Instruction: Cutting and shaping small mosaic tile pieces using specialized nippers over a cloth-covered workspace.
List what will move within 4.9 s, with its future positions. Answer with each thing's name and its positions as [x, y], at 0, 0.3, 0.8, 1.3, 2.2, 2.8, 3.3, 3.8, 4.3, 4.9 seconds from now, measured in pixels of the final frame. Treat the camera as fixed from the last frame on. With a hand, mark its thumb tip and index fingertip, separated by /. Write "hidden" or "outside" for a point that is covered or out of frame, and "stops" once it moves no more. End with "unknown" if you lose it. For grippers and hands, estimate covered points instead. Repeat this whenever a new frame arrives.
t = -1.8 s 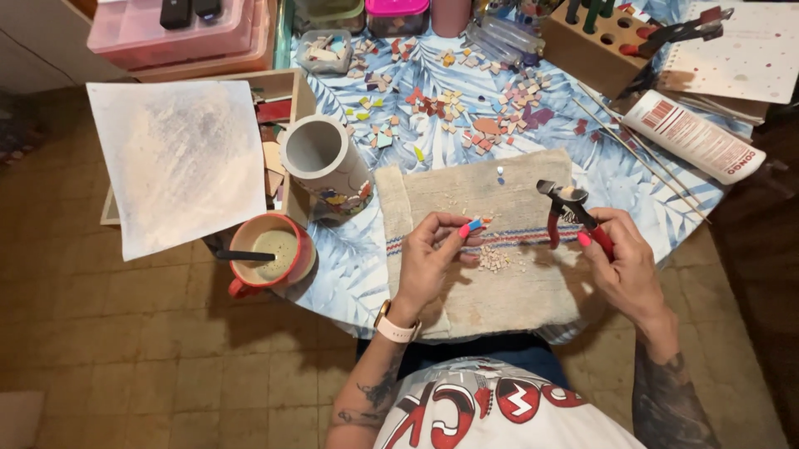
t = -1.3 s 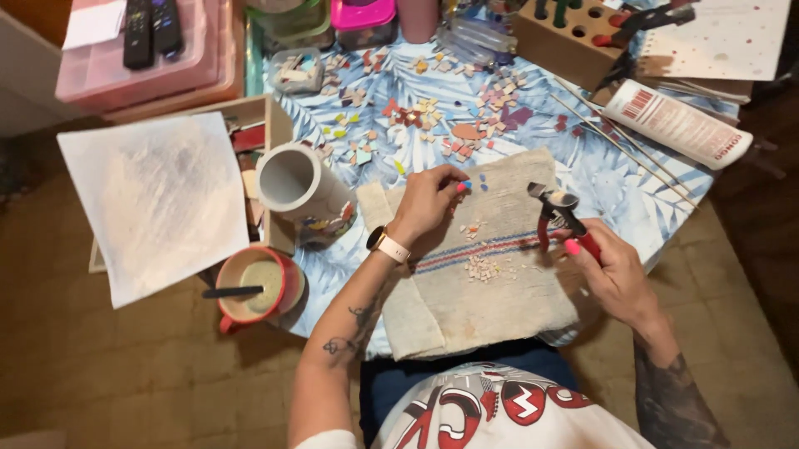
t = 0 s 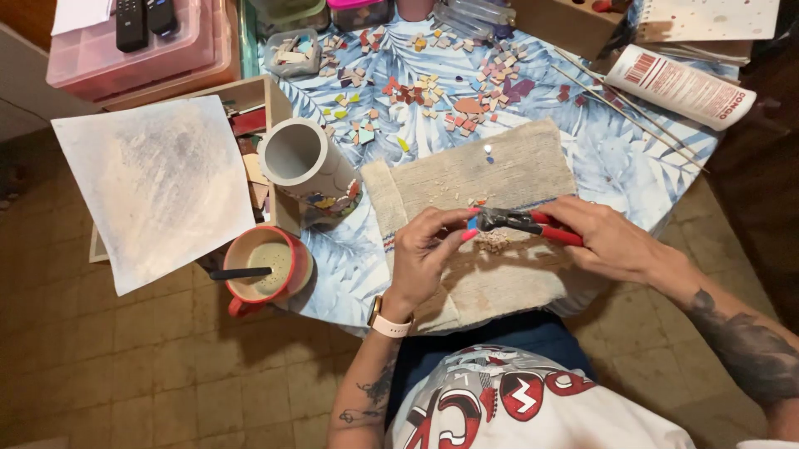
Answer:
red-handled tile nippers: [522, 222] [526, 233] [524, 238] [524, 248] [523, 251] [522, 238] stops
small bright blue tile piece: [473, 223] [475, 236] [473, 243] [471, 253] [474, 243] [475, 237] [473, 240] [471, 240] [474, 235] [475, 232]
left hand: [470, 231]/[473, 214] [467, 237]/[473, 224] [469, 245]/[472, 234] [464, 252]/[472, 241] [465, 249]/[457, 249] [469, 240]/[464, 243] [466, 238]/[463, 254] [465, 239]/[459, 258] [468, 239]/[468, 252] [470, 234]/[472, 252]
right hand: [554, 236]/[533, 218] [577, 249]/[528, 220] [576, 251]/[532, 224] [585, 259]/[530, 230] [582, 261]/[528, 232] [561, 253]/[532, 227] [558, 253]/[519, 224] [550, 255]/[536, 238] [563, 259]/[545, 236] [563, 246]/[558, 237]

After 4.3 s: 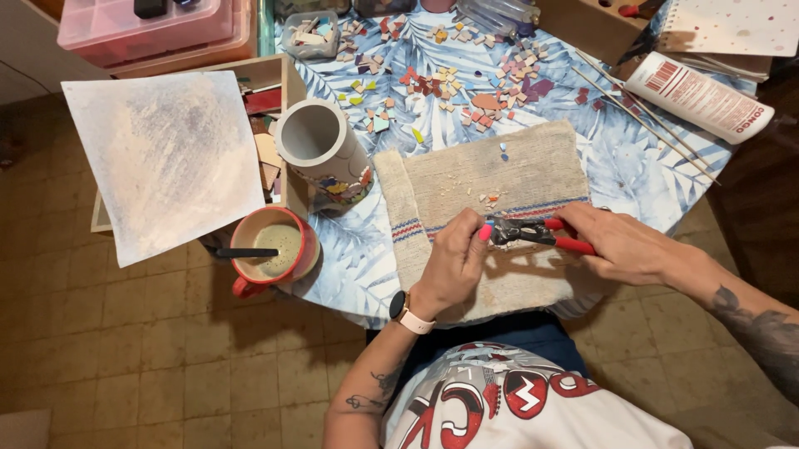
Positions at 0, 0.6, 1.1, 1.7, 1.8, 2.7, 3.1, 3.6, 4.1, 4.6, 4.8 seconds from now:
red-handled tile nippers: [534, 232] [534, 230] [535, 226] [533, 227] [533, 226] [533, 219] [532, 213] [523, 221] [526, 228] stops
small bright blue tile piece: [491, 226] [491, 223] [492, 220] [493, 222] [493, 221] [489, 215] [477, 212] [471, 227] hidden hidden hidden
left hand: [486, 229]/[483, 243] [487, 224]/[486, 243] [487, 220]/[481, 240] [485, 218]/[483, 239] [484, 217]/[480, 238] [484, 213]/[487, 224] [467, 215]/[474, 223] [467, 229]/[459, 243] [468, 236]/[460, 249] [472, 237]/[467, 249] [473, 238]/[472, 246]
right hand: [574, 257]/[557, 233] [574, 245]/[569, 236] [583, 252]/[554, 218] [575, 246]/[562, 232] [568, 241]/[557, 226] [560, 242]/[550, 219] [574, 242]/[540, 210] [551, 235]/[540, 220] [556, 240]/[535, 221] [578, 247]/[552, 232] [566, 250]/[550, 232]

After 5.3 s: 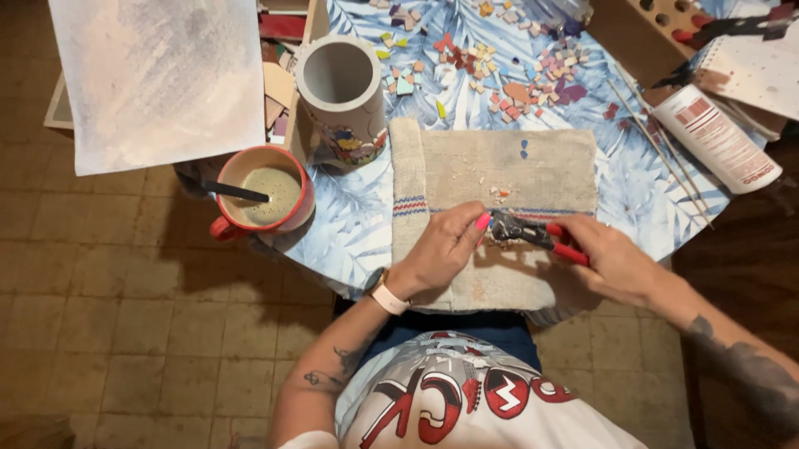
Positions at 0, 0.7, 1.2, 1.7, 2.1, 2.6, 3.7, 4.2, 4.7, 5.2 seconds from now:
small bright blue tile piece: [491, 222] [500, 216] [501, 219] [504, 221] [511, 216] [514, 222] stops
left hand: [485, 219]/[477, 241] [492, 216]/[491, 235] [493, 218]/[491, 236] [495, 218]/[495, 242] [505, 217]/[500, 234] [507, 218]/[502, 240] [519, 217]/[500, 227] [507, 218]/[502, 233] [508, 217]/[501, 232] [514, 221]/[493, 236]
right hand: [569, 261]/[552, 228] [565, 273]/[547, 223] [563, 275]/[547, 229] [571, 272]/[550, 236] [572, 268]/[551, 224] [578, 274]/[556, 237] [575, 265]/[561, 234] [572, 275]/[550, 233] stops

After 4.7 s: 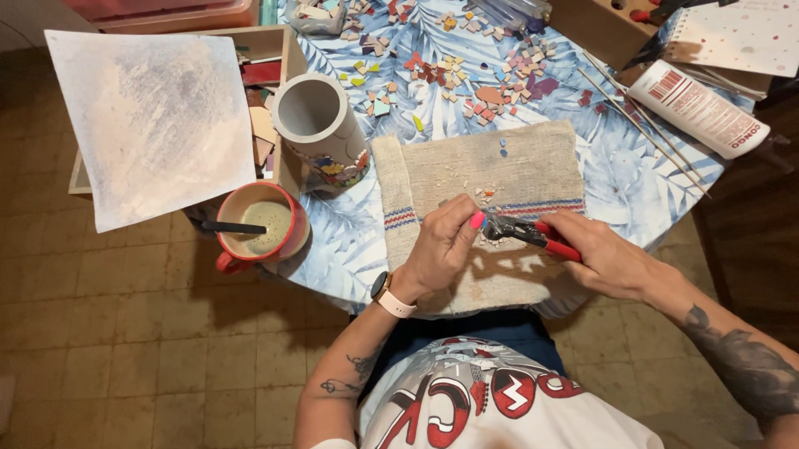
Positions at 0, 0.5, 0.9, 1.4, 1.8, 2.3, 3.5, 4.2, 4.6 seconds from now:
left hand: [479, 216]/[478, 231] [482, 218]/[469, 235] [486, 220]/[474, 238] [492, 229]/[475, 237] [482, 225]/[478, 236] stops
right hand: [565, 259]/[535, 221] [566, 260]/[543, 234] [579, 266]/[547, 234] [579, 255]/[544, 218] [564, 250]/[547, 228] [578, 256]/[542, 224] [579, 262]/[542, 227] [580, 258]/[547, 230] [568, 258]/[539, 231]

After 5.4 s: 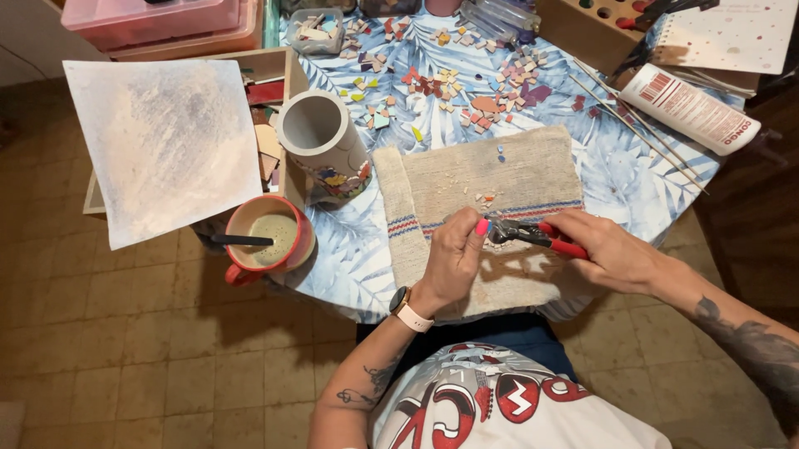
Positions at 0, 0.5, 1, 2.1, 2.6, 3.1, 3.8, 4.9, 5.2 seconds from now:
small bright blue tile piece: [489, 227] [489, 226] [491, 234] hidden hidden hidden [483, 194] [506, 144] [510, 134]
left hand: [481, 224]/[478, 246] [481, 225]/[477, 247] [485, 231]/[474, 249] [483, 234]/[477, 248] [481, 235]/[473, 250] [471, 228]/[463, 252] [478, 203]/[480, 222] [474, 173]/[484, 161] [475, 176]/[482, 168]
right hand: [580, 257]/[543, 226] [563, 249]/[554, 240] [584, 258]/[545, 221] [583, 259]/[542, 226] [582, 260]/[540, 228] [576, 252]/[548, 218] [550, 260]/[568, 204] [516, 142]/[513, 135] [514, 147]/[514, 132]

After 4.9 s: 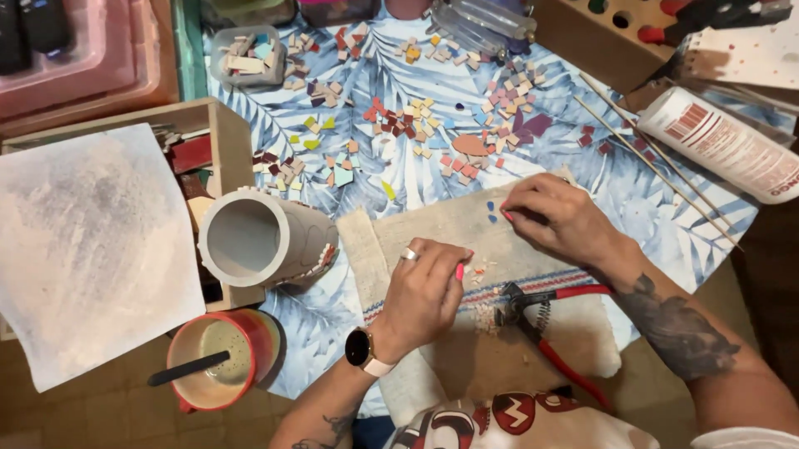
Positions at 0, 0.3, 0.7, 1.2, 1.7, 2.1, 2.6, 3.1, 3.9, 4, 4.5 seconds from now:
small bright blue tile piece: [495, 232] [500, 209] [493, 208] stops
pale blue square tile piece: hidden hidden hidden hidden hidden hidden [481, 107] [490, 56] hidden hidden hidden
left hand: [457, 269]/[469, 254] [459, 270]/[467, 259] [459, 286]/[471, 273] [459, 288]/[471, 276] [471, 291]/[474, 284] [447, 274]/[473, 259] [453, 282]/[464, 275] [452, 281]/[466, 274] [453, 282]/[466, 275] [452, 282]/[465, 275] [457, 286]/[464, 281]
right hand: [507, 213]/[504, 206] [506, 216]/[504, 200] [504, 212]/[499, 200] [502, 211]/[498, 194] [504, 212]/[501, 202] [532, 169]/[531, 159] [490, 113]/[486, 100] [498, 59]/[493, 53] [482, 85]/[478, 82] [485, 89]/[479, 84] [443, 123]/[442, 117]

